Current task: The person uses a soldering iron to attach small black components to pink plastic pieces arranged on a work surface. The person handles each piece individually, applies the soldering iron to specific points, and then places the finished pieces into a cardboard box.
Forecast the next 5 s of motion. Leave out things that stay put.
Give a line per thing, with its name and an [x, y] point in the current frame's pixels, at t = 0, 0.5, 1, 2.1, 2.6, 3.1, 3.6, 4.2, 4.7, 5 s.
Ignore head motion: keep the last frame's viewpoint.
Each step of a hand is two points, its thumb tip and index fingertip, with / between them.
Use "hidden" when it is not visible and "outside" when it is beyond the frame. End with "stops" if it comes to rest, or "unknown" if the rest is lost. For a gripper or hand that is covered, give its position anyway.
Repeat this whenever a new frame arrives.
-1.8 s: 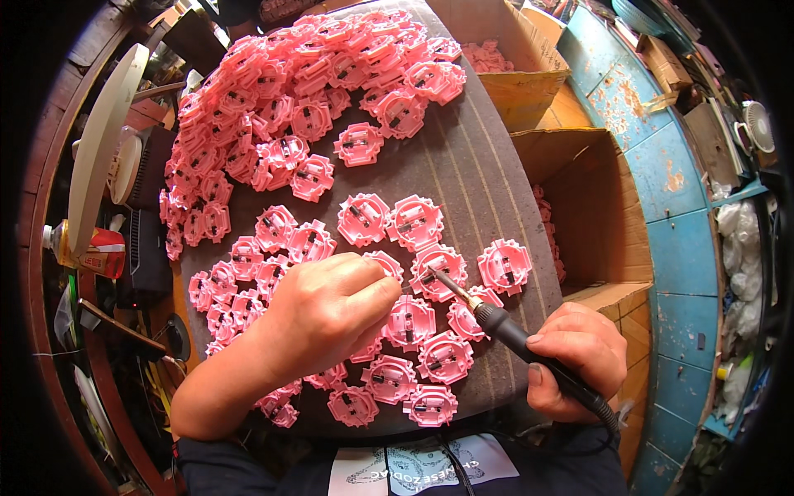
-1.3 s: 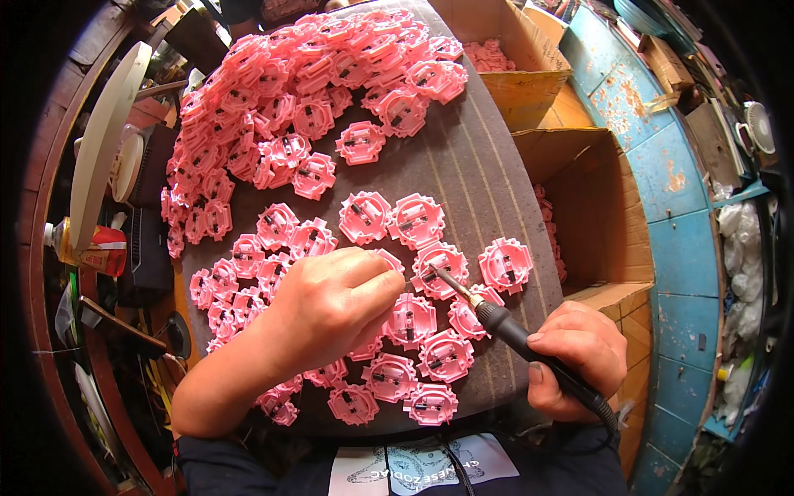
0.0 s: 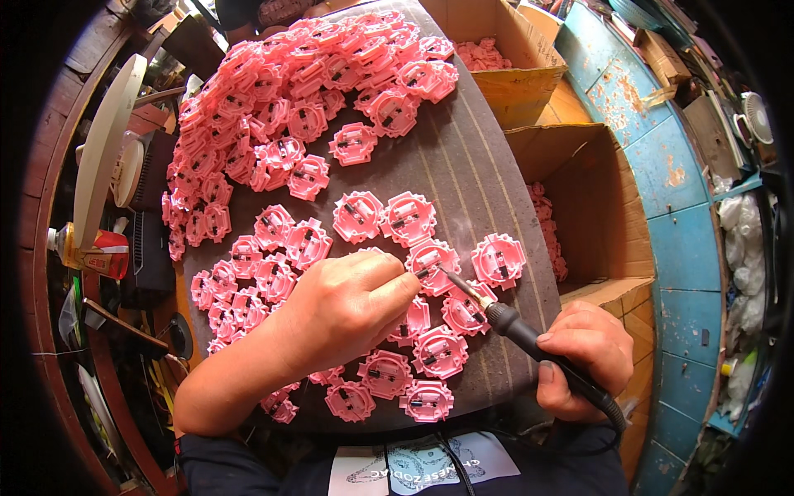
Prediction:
black soldering iron: [526, 339] [525, 339] [535, 329] [500, 270] [502, 284] [500, 285] [500, 284] [490, 276] stops
thin solder wire: [423, 278] [425, 276] [405, 273] [399, 218] [399, 228] [403, 227] [405, 225] [391, 220] [393, 216] [394, 212]
left hand: [395, 302]/[410, 286] [396, 300]/[409, 285] [379, 287]/[388, 277] [380, 234]/[384, 225] [378, 249]/[384, 241] [383, 248]/[385, 239] [380, 245]/[385, 238] [376, 240]/[383, 229] [375, 237]/[382, 224] [376, 236]/[380, 223]
right hand: [534, 369]/[543, 342] [531, 369]/[543, 342] [535, 360]/[556, 329] [502, 298]/[515, 269] [511, 308]/[520, 285] [507, 311]/[516, 286] [506, 310]/[515, 286] [499, 305]/[505, 276] [494, 303]/[498, 274] [496, 305]/[499, 274]

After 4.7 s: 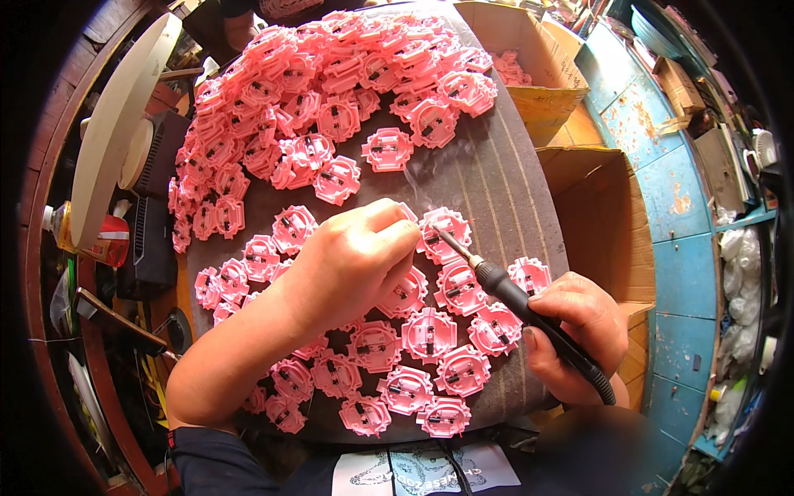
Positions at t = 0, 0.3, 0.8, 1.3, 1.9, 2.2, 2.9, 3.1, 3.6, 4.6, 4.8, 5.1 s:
black soldering iron: [517, 300] [520, 299] [515, 303] [519, 300] [486, 282] [483, 279] [482, 281] [483, 280] [495, 277] [497, 290] [501, 288] [489, 296]
thin solder wire: [424, 229] [425, 225] [426, 224] [400, 233] [385, 221] [386, 221] [385, 218] [387, 217] [384, 214] [402, 227] [395, 224] [389, 233]
left hand: [403, 250]/[413, 237] [404, 248]/[411, 235] [405, 246]/[413, 233] [379, 249]/[382, 242] [365, 244]/[368, 236] [366, 247]/[370, 236] [370, 240]/[371, 229] [370, 237]/[372, 223] [367, 235]/[371, 224] [382, 251]/[388, 236] [375, 251]/[381, 238] [369, 257]/[374, 245]
right hand: [522, 326]/[535, 301] [524, 328]/[536, 301] [520, 327]/[530, 304] [526, 331]/[536, 302] [492, 311]/[496, 277] [490, 307]/[494, 274] [487, 307]/[494, 276] [489, 307]/[495, 276] [499, 307]/[507, 275] [508, 314]/[511, 288] [510, 315]/[516, 287] [501, 321]/[503, 294]

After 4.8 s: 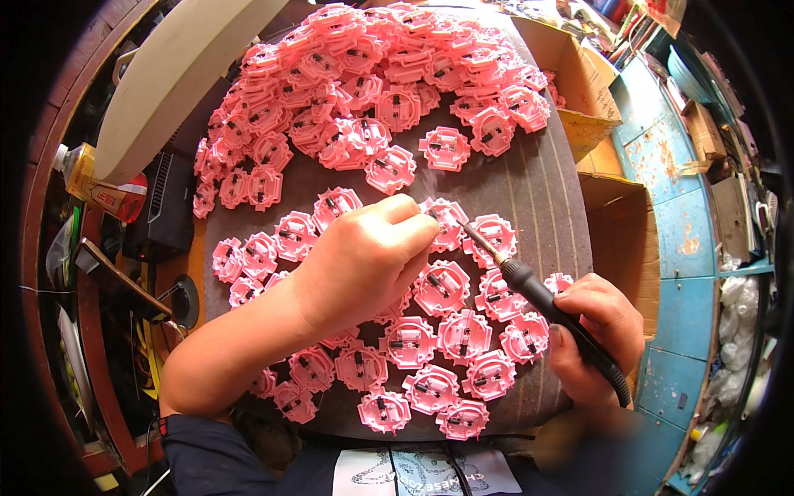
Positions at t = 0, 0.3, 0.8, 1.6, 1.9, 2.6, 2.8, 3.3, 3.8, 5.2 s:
black soldering iron: [542, 299] [531, 305] [527, 304] [532, 301] [528, 302] [546, 302] [563, 309] [547, 360] [537, 357] [528, 353]
thin solder wire: [444, 223] [436, 231] [435, 229] [435, 225] [408, 226] [346, 233] [302, 273] [443, 299] [441, 291] [436, 275]
left hand: [419, 247]/[428, 235] [411, 252]/[420, 241] [411, 248]/[420, 237] [411, 245]/[417, 237] [391, 234]/[392, 227] [312, 256]/[322, 239] [266, 300]/[273, 272] [416, 319]/[423, 310] [413, 311]/[424, 302] [409, 296]/[419, 284]
right hand: [544, 325]/[558, 299] [536, 330]/[548, 303] [529, 330]/[544, 300] [535, 330]/[550, 300] [535, 330]/[546, 301] [550, 327]/[563, 302] [566, 334]/[580, 308] [546, 368]/[559, 358] [539, 375]/[553, 358] [525, 370]/[541, 353]

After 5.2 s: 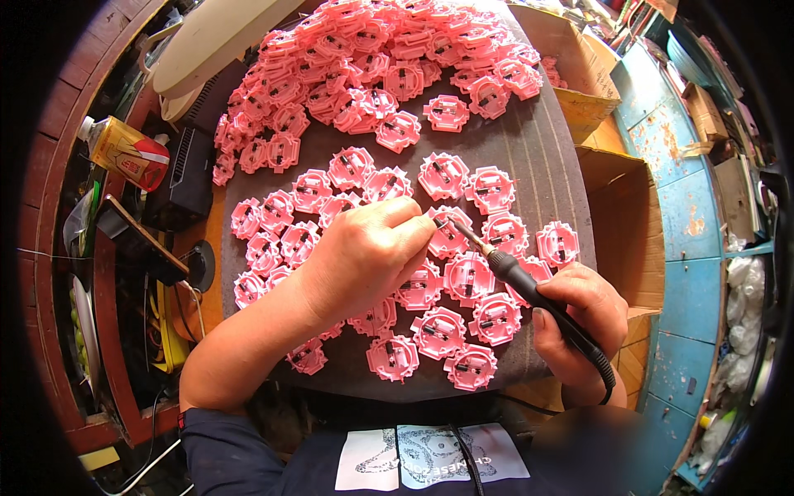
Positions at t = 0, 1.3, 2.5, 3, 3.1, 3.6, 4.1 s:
black soldering iron: [530, 290] [536, 302] [548, 299] [620, 341] [623, 346] [593, 359] [596, 385]
thin solder wire: [440, 223] [440, 236] [423, 256] [356, 422] [367, 452] hidden hidden
left hand: [416, 245]/[425, 231] [417, 256]/[425, 246] [406, 267]/[410, 259] [339, 430]/[327, 412] [345, 455]/[339, 441] [303, 390]/[300, 388] [272, 366]/[272, 368]
right hand: [529, 310]/[543, 287] [540, 325]/[552, 302] [548, 326]/[565, 301] [623, 375]/[636, 339] [624, 386]/[639, 350] [599, 400]/[617, 360] [605, 438]/[623, 395]

